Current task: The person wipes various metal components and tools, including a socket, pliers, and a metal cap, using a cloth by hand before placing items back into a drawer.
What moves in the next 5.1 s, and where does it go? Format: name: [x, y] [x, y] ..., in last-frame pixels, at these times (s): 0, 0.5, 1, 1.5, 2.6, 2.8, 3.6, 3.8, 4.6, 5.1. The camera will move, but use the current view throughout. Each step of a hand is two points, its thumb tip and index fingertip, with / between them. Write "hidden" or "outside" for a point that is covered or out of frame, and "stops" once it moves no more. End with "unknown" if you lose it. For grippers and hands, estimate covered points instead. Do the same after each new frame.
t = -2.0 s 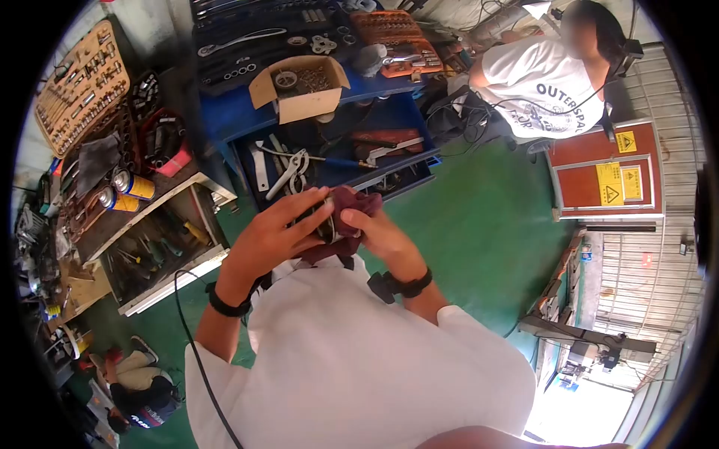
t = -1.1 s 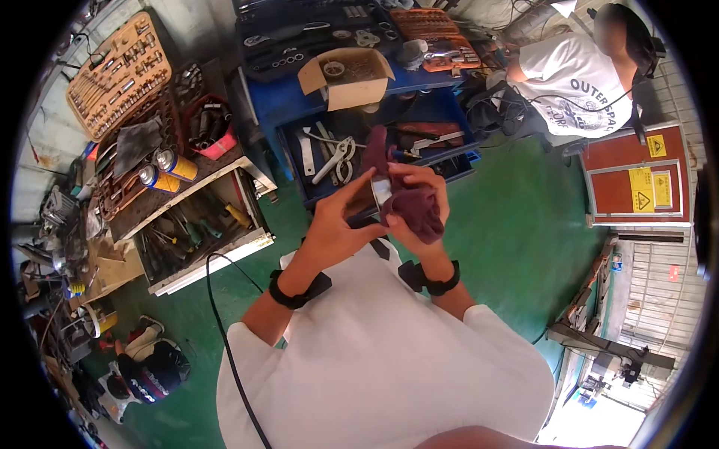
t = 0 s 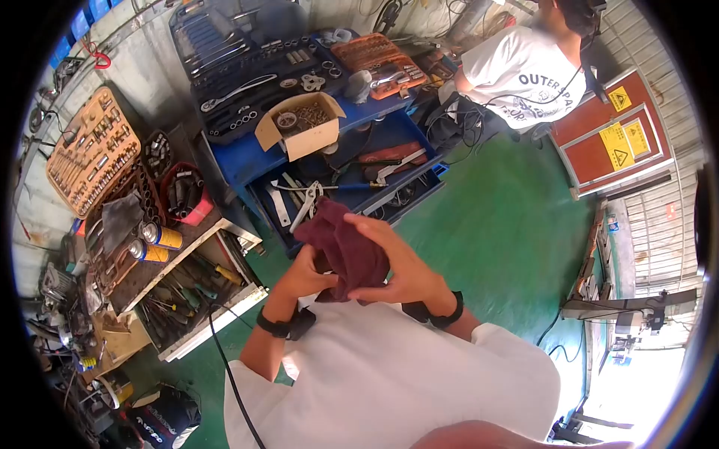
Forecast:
maroon cloth: [346, 249] [350, 236] [398, 233] [408, 230] [390, 245] [387, 248] [404, 215] [412, 209] [387, 185] [373, 184]
left hand: [344, 281]/[335, 225] [353, 271]/[359, 243] [363, 283]/[354, 206] [374, 261]/[385, 215] [389, 281]/[383, 217] [380, 273]/[382, 228] [399, 221]/[393, 188] [411, 246]/[399, 182] [389, 215]/[380, 182] [357, 206]/[365, 198]
right hand: [356, 294]/[351, 237] [357, 275]/[348, 241] [415, 242]/[416, 209] [443, 230]/[431, 207] [392, 239]/[391, 217] [385, 244]/[392, 213] [392, 234]/[418, 189] [414, 222]/[429, 189] [379, 227]/[406, 162] [365, 218]/[395, 154]

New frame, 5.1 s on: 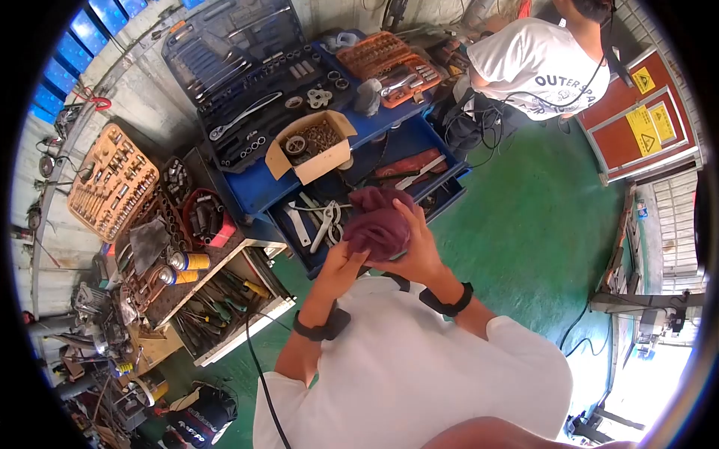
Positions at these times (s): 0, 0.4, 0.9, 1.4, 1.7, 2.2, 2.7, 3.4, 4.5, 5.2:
maroon cloth: [377, 226] [368, 229] [385, 226] [383, 224] [368, 229] [379, 207] [366, 187] [307, 206] [334, 220] [315, 216]
left hand: [363, 247]/[372, 236] [358, 259]/[359, 228] [383, 271]/[377, 228] [397, 264]/[371, 210] [372, 251]/[352, 225] [364, 222]/[359, 199] [354, 205]/[348, 187] [305, 219]/[298, 193] [333, 254]/[343, 213] [324, 234]/[316, 208]
right hand: [370, 262]/[396, 198] [367, 268]/[382, 201] [387, 253]/[393, 212] [396, 233]/[389, 217] [383, 236]/[372, 220] [379, 231]/[371, 206] [378, 192]/[369, 188] [304, 227]/[316, 192] [347, 241]/[350, 203] [325, 236]/[334, 193]

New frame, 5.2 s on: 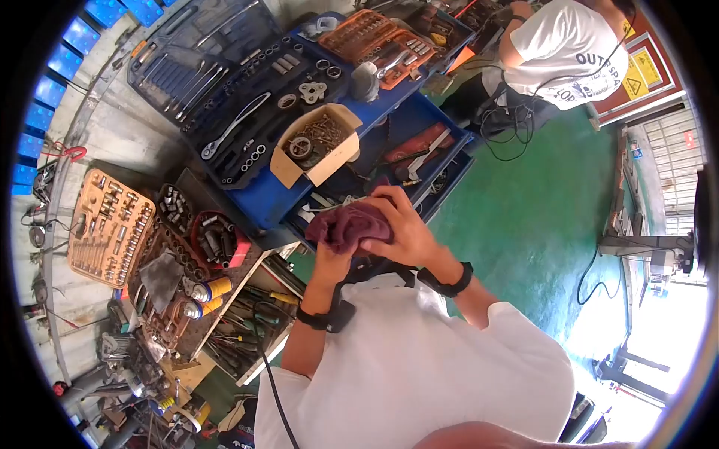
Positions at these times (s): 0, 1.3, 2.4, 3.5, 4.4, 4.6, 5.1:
maroon cloth: [348, 226] [379, 217] [322, 235] [354, 242] [386, 202] [389, 230] [381, 254]
round silver metal cap: hidden hidden hidden hidden [357, 246] [346, 236] [357, 234]
left hand: [359, 240]/[344, 215] [374, 241]/[360, 217] [326, 218]/[324, 209] [351, 267]/[337, 211] [374, 253]/[351, 210] [362, 236]/[344, 209] [352, 226]/[354, 219]
right hand: [366, 247]/[367, 201] [381, 243]/[378, 202] [342, 249]/[337, 200] [373, 251]/[369, 224] [406, 206]/[403, 179] [394, 236]/[393, 206] [375, 248]/[377, 232]

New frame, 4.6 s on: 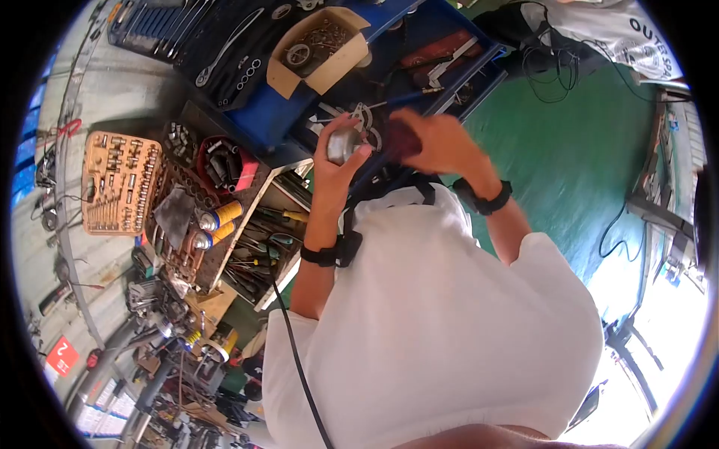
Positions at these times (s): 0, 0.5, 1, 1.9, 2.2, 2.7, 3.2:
maroon cloth: [399, 139] [391, 168] [421, 80] [423, 59] [479, 49] [434, 89] [486, 52]
round silver metal cap: [345, 146] [362, 144] [391, 53] [385, 46] stops
left hand: [364, 145]/[343, 115] [355, 135]/[359, 127] [323, 159]/[306, 155] [330, 166]/[316, 158] [366, 151]/[366, 138] [483, 186]/[488, 183] [319, 169]/[312, 159]
right hand: [405, 147]/[403, 111] [383, 160]/[386, 141] [393, 62]/[404, 49] [407, 32]/[410, 21] [477, 36]/[480, 21] [442, 114]/[442, 95] [479, 76]/[479, 54]

